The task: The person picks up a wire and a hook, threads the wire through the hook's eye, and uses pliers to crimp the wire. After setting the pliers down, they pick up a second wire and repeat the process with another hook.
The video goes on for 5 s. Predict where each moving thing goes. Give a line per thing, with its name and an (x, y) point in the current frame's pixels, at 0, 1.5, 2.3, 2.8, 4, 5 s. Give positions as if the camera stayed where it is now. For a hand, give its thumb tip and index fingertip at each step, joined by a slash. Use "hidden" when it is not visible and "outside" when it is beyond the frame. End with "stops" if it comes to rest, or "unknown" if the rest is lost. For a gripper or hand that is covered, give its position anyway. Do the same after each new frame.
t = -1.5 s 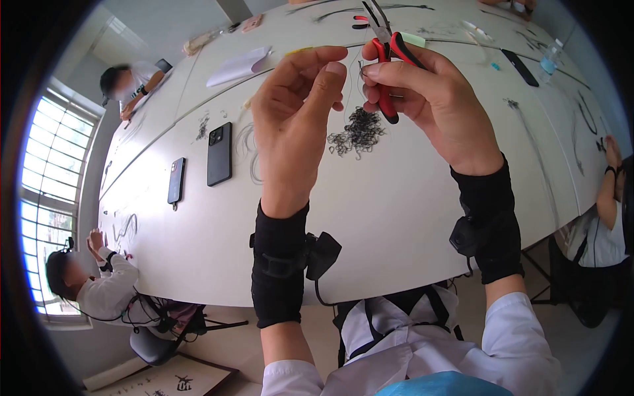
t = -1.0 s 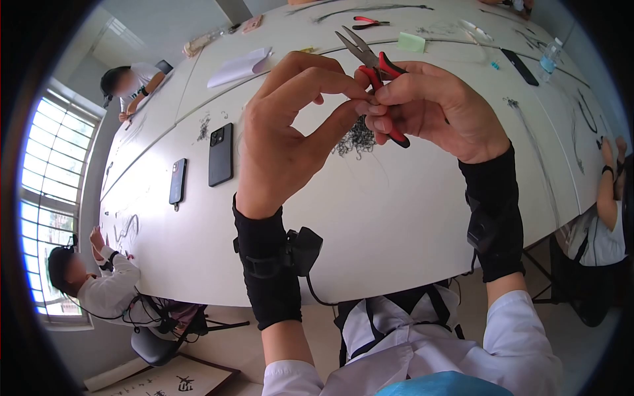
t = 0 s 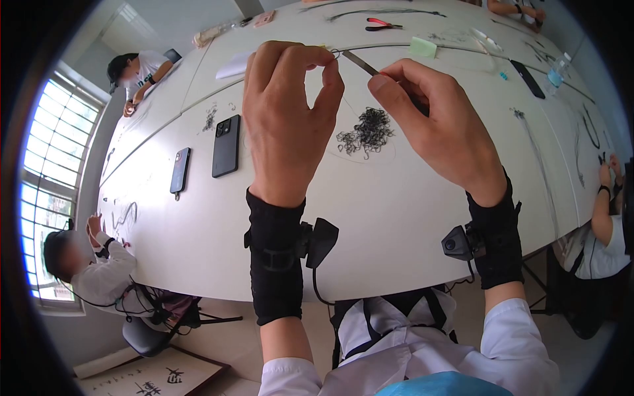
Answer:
red and black needle-nose pliers: (376, 73) (373, 79) (410, 54) (429, 48) (436, 58) (429, 61)
small metal hook with attached wire: (336, 53) (334, 57) (384, 74) (394, 71) (401, 82) (401, 84)
left hand: (331, 64)/(323, 59) (333, 69)/(325, 65) (368, 88)/(372, 75) (373, 87)/(378, 72) (384, 99)/(388, 83) (388, 94)/(387, 84)
right hand: (372, 85)/(384, 96) (368, 91)/(380, 103) (394, 75)/(384, 61) (406, 72)/(397, 53) (414, 83)/(404, 63) (420, 84)/(398, 70)

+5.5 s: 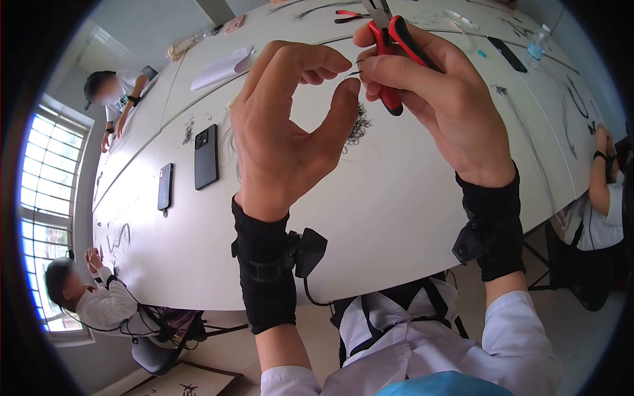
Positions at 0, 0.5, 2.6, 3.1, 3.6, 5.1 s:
red and black needle-nose pliers: (389, 34) (394, 27) hidden (529, 86) (502, 75) (417, 120)

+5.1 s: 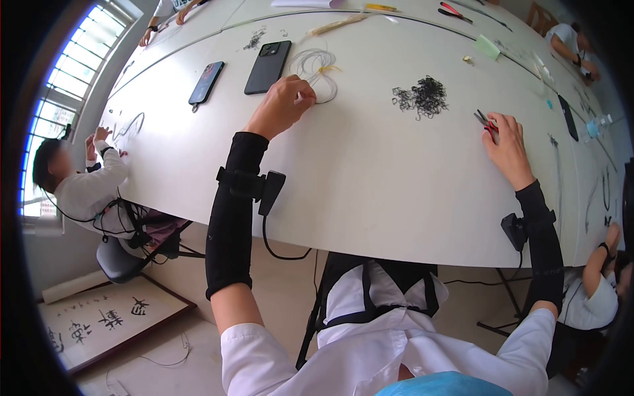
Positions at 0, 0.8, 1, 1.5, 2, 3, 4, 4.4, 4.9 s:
red and black needle-nose pliers: (488, 126) (499, 134) stops
thin silver wire strand: hidden hidden (312, 85) hidden hidden (477, 151) (514, 151) (501, 149) (468, 150)
small black fish hook: hidden hidden hidden hidden hidden hidden hidden (418, 79) (431, 67)
left hand: (311, 97)/(309, 96) (308, 90)/(307, 89) (299, 88)/(310, 80) (299, 93)/(324, 77) (414, 53)/(437, 77) (460, 101)/(455, 113) (407, 84)/(405, 80) (415, 77)/(414, 75) (427, 64)/(424, 64)
right hand: (489, 132)/(491, 116) (326, 95)/(325, 87) (312, 90)/(316, 88) (460, 7)/(439, 2) (446, 81)/(441, 83) (491, 68)/(466, 76) (540, 46)/(523, 49) (517, 45)/(499, 50) (474, 56)/(460, 61)

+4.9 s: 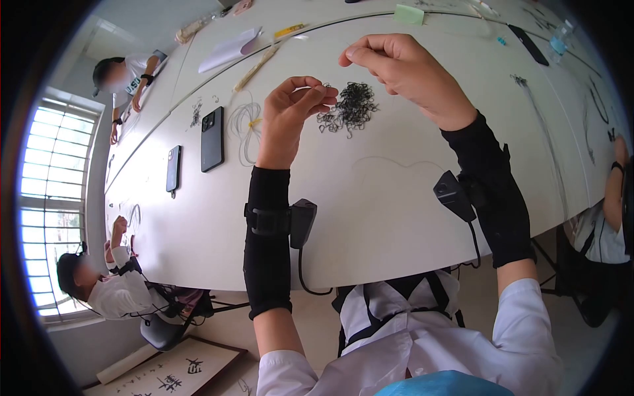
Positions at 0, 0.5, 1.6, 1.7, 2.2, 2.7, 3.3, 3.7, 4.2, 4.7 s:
thin silver wire strand: (391, 161) (362, 158) (358, 161) (357, 160) (374, 142) stops
small black fish hook: (328, 86) (331, 90) (341, 75) (337, 68) (328, 60) (336, 57) (335, 59) (332, 61) (332, 56) (343, 63)
left hand: (320, 87)/(321, 86) (324, 90)/(329, 89) (337, 80)/(335, 82) (332, 71)/(332, 76) (317, 61)/(331, 63) (318, 61)/(333, 61) (322, 62)/(334, 62) (327, 59)/(337, 65) (327, 56)/(334, 68) (338, 60)/(340, 82)
right hand: (352, 55)/(346, 67) (339, 87)/(341, 87) (347, 72)/(352, 79) (348, 65)/(352, 74) (335, 63)/(338, 54) (345, 51)/(344, 60) (346, 60)/(339, 69) (345, 68)/(338, 82) (348, 49)/(346, 42) (347, 51)/(340, 54)

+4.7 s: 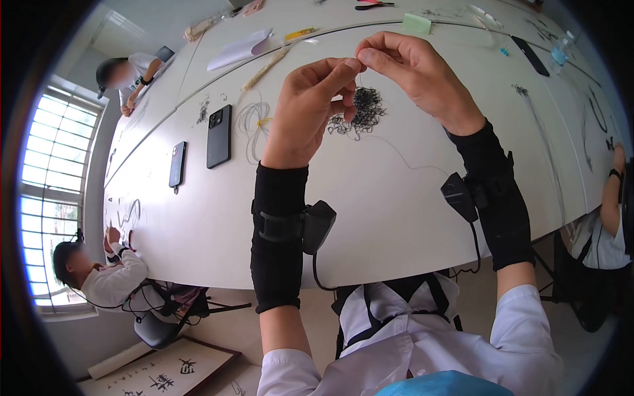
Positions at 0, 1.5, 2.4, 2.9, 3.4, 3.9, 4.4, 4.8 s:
thin silver wire strand: (384, 140) (374, 55) (360, 84) (351, 80) (351, 79) (351, 89) (390, 143) (389, 151)
small black fish hook: (360, 64) (351, 73) (351, 89) (353, 88) (343, 86) stops
left hand: (355, 61)/(356, 82) (342, 83)/(339, 78) (341, 94)/(340, 88) (344, 95)/(342, 88) (335, 88)/(330, 84) (342, 94)/(334, 87) (344, 92)/(338, 87) (336, 87)/(337, 77)
right hand: (363, 54)/(356, 57) (409, 30)/(392, 37) (360, 70)/(356, 79) (355, 76)/(356, 81) (360, 65)/(363, 69) (365, 84)/(371, 85) (356, 81)/(361, 86) (354, 87)/(360, 94)

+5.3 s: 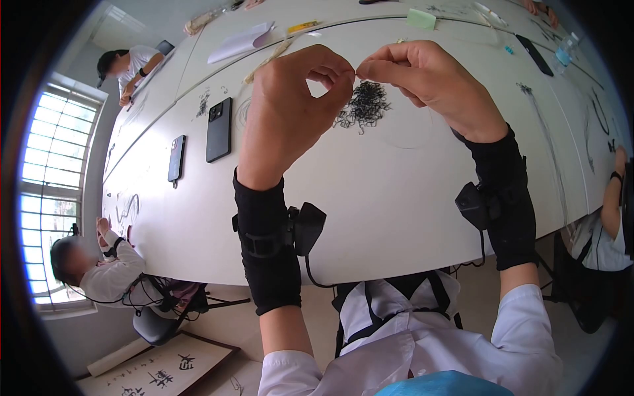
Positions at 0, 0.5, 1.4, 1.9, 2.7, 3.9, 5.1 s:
thin silver wire strand: (398, 146) (361, 66) (385, 145) (395, 148) (354, 59) (352, 31) (351, 39)
small black fish hook: (356, 73) (358, 67) (357, 63) (369, 62) (350, 57) (342, 30) (342, 38)
left hand: (349, 80)/(347, 72) (351, 71)/(347, 70) (352, 70)/(350, 65) (360, 74)/(358, 66) (345, 65)/(342, 58) (332, 38)/(327, 36) (335, 45)/(332, 42)
right hand: (367, 73)/(366, 80) (372, 57)/(363, 66) (364, 55)/(366, 53) (375, 55)/(367, 56) (366, 64)/(373, 58) (352, 60)/(352, 53) (355, 65)/(358, 57)

